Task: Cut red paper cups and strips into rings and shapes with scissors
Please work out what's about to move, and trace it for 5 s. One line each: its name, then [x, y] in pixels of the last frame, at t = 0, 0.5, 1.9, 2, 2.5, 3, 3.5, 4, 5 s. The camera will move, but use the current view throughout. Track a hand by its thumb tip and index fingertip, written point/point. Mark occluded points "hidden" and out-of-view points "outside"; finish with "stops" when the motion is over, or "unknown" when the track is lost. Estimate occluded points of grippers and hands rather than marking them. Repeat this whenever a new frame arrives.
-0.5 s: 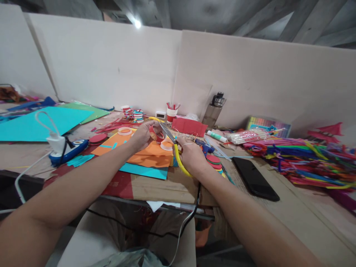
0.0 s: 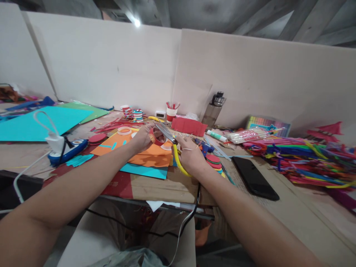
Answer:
yellow-handled scissors: [174, 142] [174, 142] [182, 138] [182, 138] [182, 139] [181, 137] [176, 142] stops
cut red paper cup ring: [157, 135] [156, 135] [160, 136] [160, 136] [169, 145] [159, 133] [157, 130] [158, 128] [156, 125]
left hand: [169, 134]/[163, 131] [167, 130]/[163, 133] [164, 140]/[163, 138] [167, 141]/[164, 138] [177, 145]/[175, 143] [169, 130]/[164, 131] [166, 126]/[159, 130] [166, 127]/[161, 130] [163, 129]/[159, 130]

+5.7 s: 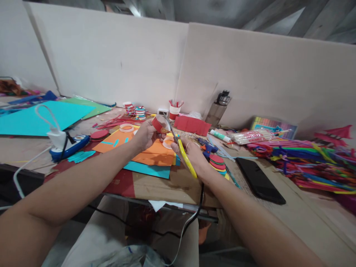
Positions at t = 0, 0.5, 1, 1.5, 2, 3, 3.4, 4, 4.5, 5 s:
left hand: [166, 128]/[164, 126] [168, 127]/[162, 126] [167, 123]/[163, 126] [168, 124]/[163, 128] [166, 121]/[161, 124] [168, 125]/[164, 128] [167, 123]/[164, 126] [169, 126]/[168, 128] [167, 124]/[165, 127] [172, 128]/[169, 131]
right hand: [170, 146]/[174, 149] [170, 146]/[173, 148] [170, 147]/[173, 148] [171, 147]/[174, 147] [170, 146]/[173, 145] [172, 145]/[174, 141] stops

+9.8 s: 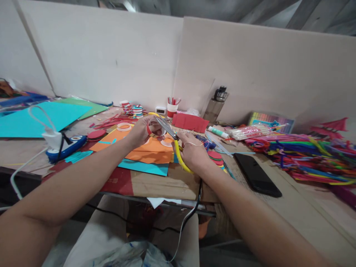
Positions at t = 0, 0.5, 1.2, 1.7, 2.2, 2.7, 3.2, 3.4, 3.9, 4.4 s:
left hand: [166, 125]/[163, 127] [163, 121]/[158, 125] [167, 128]/[163, 130] [163, 121]/[160, 125] [166, 128]/[165, 130] [165, 125]/[162, 129] [162, 121]/[159, 121] [165, 125]/[162, 125] stops

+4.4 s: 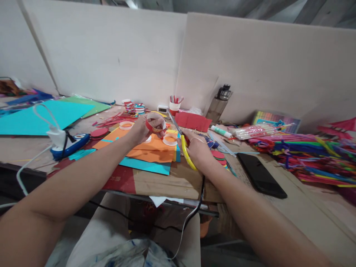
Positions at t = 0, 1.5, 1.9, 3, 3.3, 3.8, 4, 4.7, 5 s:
yellow-handled scissors: [181, 135] hidden [193, 129] [191, 130] [184, 132] [187, 131] [185, 131] [179, 136] [178, 137]
cut red paper cup ring: [156, 124] [162, 127] [167, 129] [165, 134] [162, 128] [160, 126] stops
left hand: [166, 120]/[163, 126] [167, 130]/[164, 129] [168, 133]/[167, 131] [176, 133]/[172, 138] [166, 127]/[163, 128] [168, 122]/[164, 126] [168, 121]/[164, 123] [167, 121]/[160, 120] [167, 121]/[160, 121]

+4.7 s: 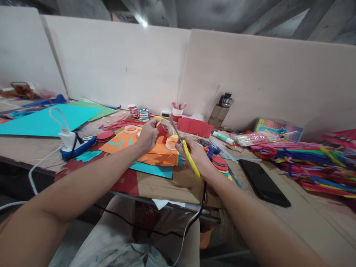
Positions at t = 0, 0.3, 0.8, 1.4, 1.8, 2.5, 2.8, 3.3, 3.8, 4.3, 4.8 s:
left hand: [171, 126]/[164, 125] [171, 126]/[165, 126] [171, 126]/[165, 126] [169, 129]/[166, 128] [170, 127]/[166, 128] [169, 131]/[162, 133] [169, 131]/[165, 132] [169, 131]/[164, 131] [169, 126]/[166, 129] [169, 128]/[167, 130] [169, 129]/[167, 132]

